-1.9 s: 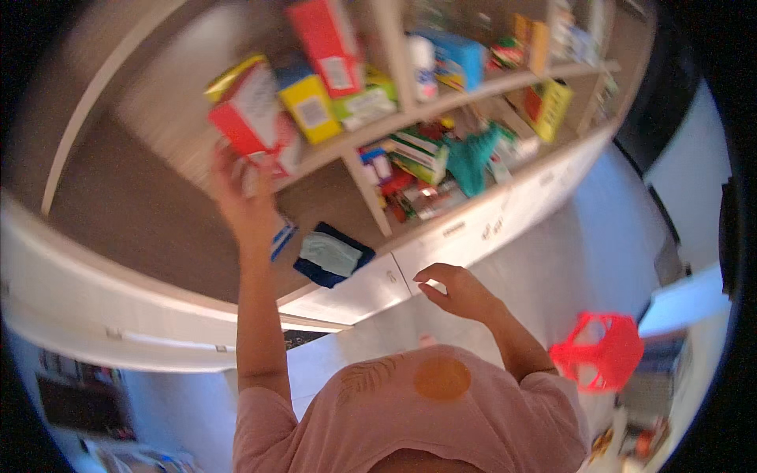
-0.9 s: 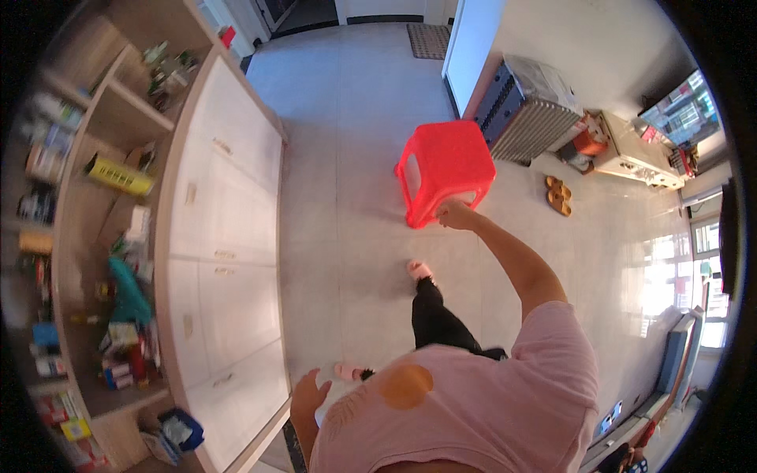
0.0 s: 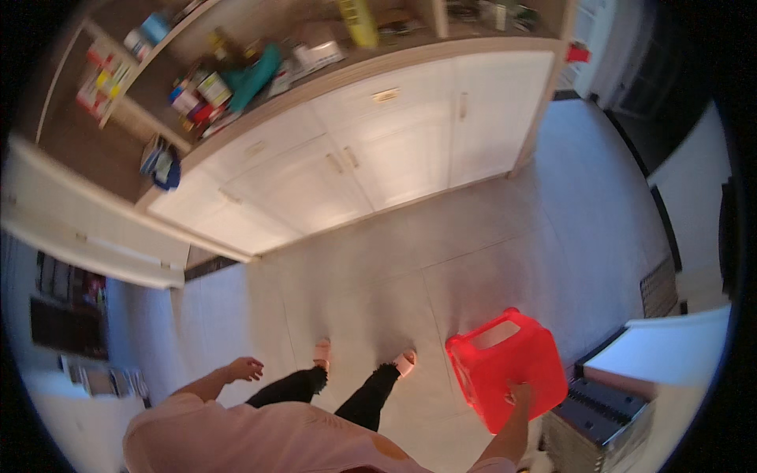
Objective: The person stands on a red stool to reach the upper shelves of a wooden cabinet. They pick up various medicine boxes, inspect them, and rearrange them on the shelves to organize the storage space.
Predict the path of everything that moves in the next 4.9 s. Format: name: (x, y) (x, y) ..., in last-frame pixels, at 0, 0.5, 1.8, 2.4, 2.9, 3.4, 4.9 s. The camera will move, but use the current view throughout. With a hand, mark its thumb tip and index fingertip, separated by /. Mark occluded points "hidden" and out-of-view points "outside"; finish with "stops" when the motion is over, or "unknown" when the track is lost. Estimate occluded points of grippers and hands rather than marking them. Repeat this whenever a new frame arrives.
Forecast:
red plastic stool: (509, 369) (433, 327) (277, 301) (275, 279) stops
left hand: (261, 368)/(262, 366) (246, 408)/(250, 407) (131, 275)/(125, 269) (99, 171)/(81, 171) (100, 170)/(82, 170) (101, 170)/(82, 173) (90, 189)/(96, 192)
right hand: (509, 380)/(516, 382) (413, 338)/(423, 342) (254, 300)/(254, 304) (345, 354)/(348, 359) (327, 370)/(328, 373) (302, 336)/(305, 339) (176, 113)/(182, 105)

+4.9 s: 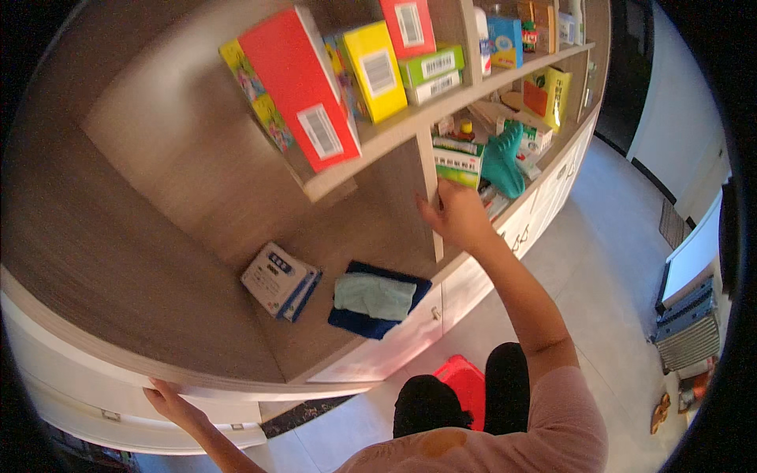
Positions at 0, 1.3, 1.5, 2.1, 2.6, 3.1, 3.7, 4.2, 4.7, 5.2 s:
red and white medicine box: (302, 89) (302, 89) (302, 89) (302, 89) (288, 100) (94, 187) (86, 25) outside (125, 4) (133, 1)
red and white medicine box: (408, 26) (408, 26) (408, 26) (408, 26) (408, 26) (407, 20) outside hidden (146, 7) (148, 11)
right hand: (423, 203)/(435, 190) (489, 322)/(477, 314) (511, 343)/(494, 331) (431, 61)/(368, 38) (313, 73)/(264, 86) (394, 26)/(414, 28) outside/(487, 1) unknown

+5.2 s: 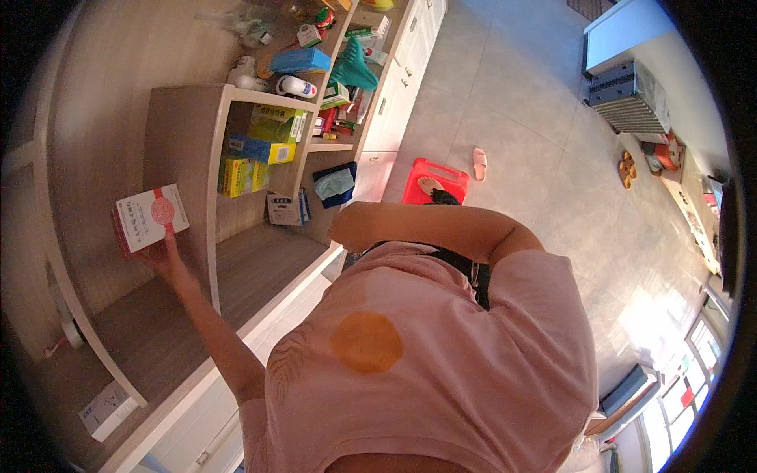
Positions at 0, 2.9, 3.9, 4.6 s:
tan and pink medicine box with blue stripe: hidden (373, 121) (349, 124) (332, 174)
right hand: (351, 240)/(349, 236) (389, 107)/(389, 106) (360, 121)/(360, 115) (349, 164)/(350, 163)

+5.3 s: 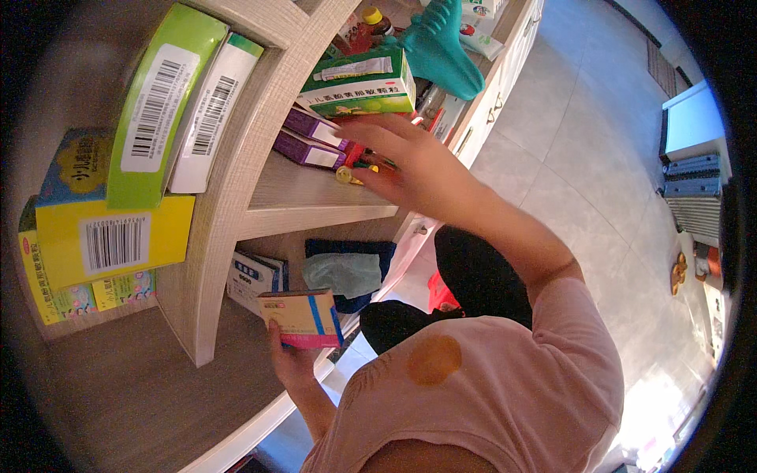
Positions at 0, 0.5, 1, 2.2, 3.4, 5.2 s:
tan and pink medicine box with blue stripe: (300, 318) (288, 337) (288, 345) (297, 367) hidden (297, 342)
pair of purple and white medicine boxes: (311, 138) (310, 147) hidden (399, 236) hidden hidden
left hand: (270, 328)/(278, 312) (266, 345)/(271, 330) (275, 346)/(274, 337) (288, 350)/(294, 344) unknown
right hand: (365, 178)/(347, 145) (318, 167)/(287, 133) (329, 155)/(311, 122) (518, 268)/(443, 164) unknown

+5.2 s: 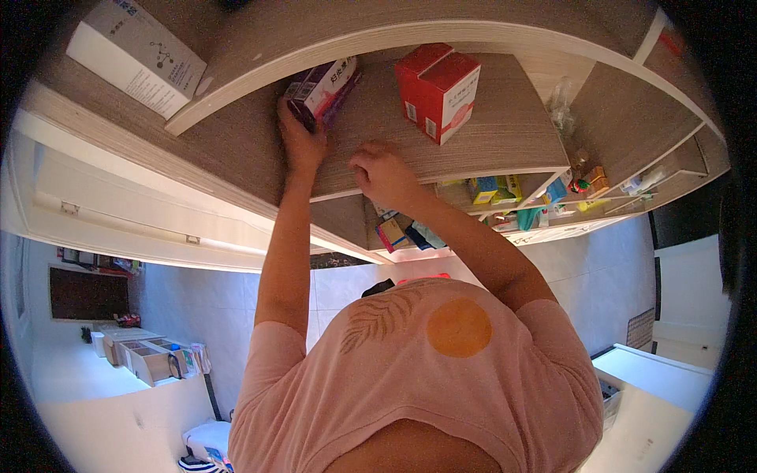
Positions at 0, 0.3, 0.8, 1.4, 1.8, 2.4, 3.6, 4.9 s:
red and white medicine box: (415, 83) (415, 83) (415, 83) (415, 83) (415, 83) (408, 74) (474, 48) (488, 43)
red and white medicine box: (448, 98) (448, 98) (448, 98) (448, 98) (448, 98) (446, 91) (495, 52) (512, 53)
pair of purple and white medicine boxes: (323, 90) (339, 75) (345, 70) (339, 68) (330, 67) (320, 71) stops
left hand: (315, 118)/(285, 95) (322, 92)/(297, 66) (328, 59)/(315, 45) (336, 41)/(326, 35) (337, 54)/(339, 40) (450, 124)/(408, 96) (486, 71)/(472, 44) (359, 208)/(368, 199)
right hand: (361, 173)/(357, 167) (358, 173)/(356, 169) (350, 181)/(350, 174) (355, 180)/(354, 173) (352, 183)/(347, 178) (480, 115)/(475, 73) (509, 61)/(514, 38) (525, 78)/(531, 64)

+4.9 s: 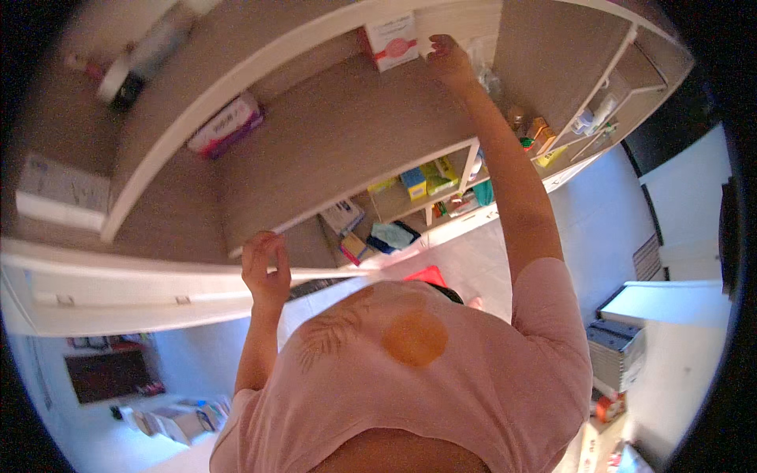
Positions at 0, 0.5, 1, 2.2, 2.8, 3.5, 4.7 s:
pair of yellow-green medicine boxes: (383, 184) (383, 184) (383, 184) (368, 251) (333, 57) (337, 45) (340, 45)
left hand: (278, 245)/(283, 236) (291, 291)/(290, 285) (379, 204)/(359, 180) (359, 277)/(345, 236) (321, 68)/(309, 48) (329, 61)/(309, 48) (324, 51)/(316, 42)
right hand: (426, 56)/(428, 39) (423, 232)/(418, 227) (429, 230)/(424, 219) (461, 210)/(454, 208) (426, 126)/(425, 118) stops

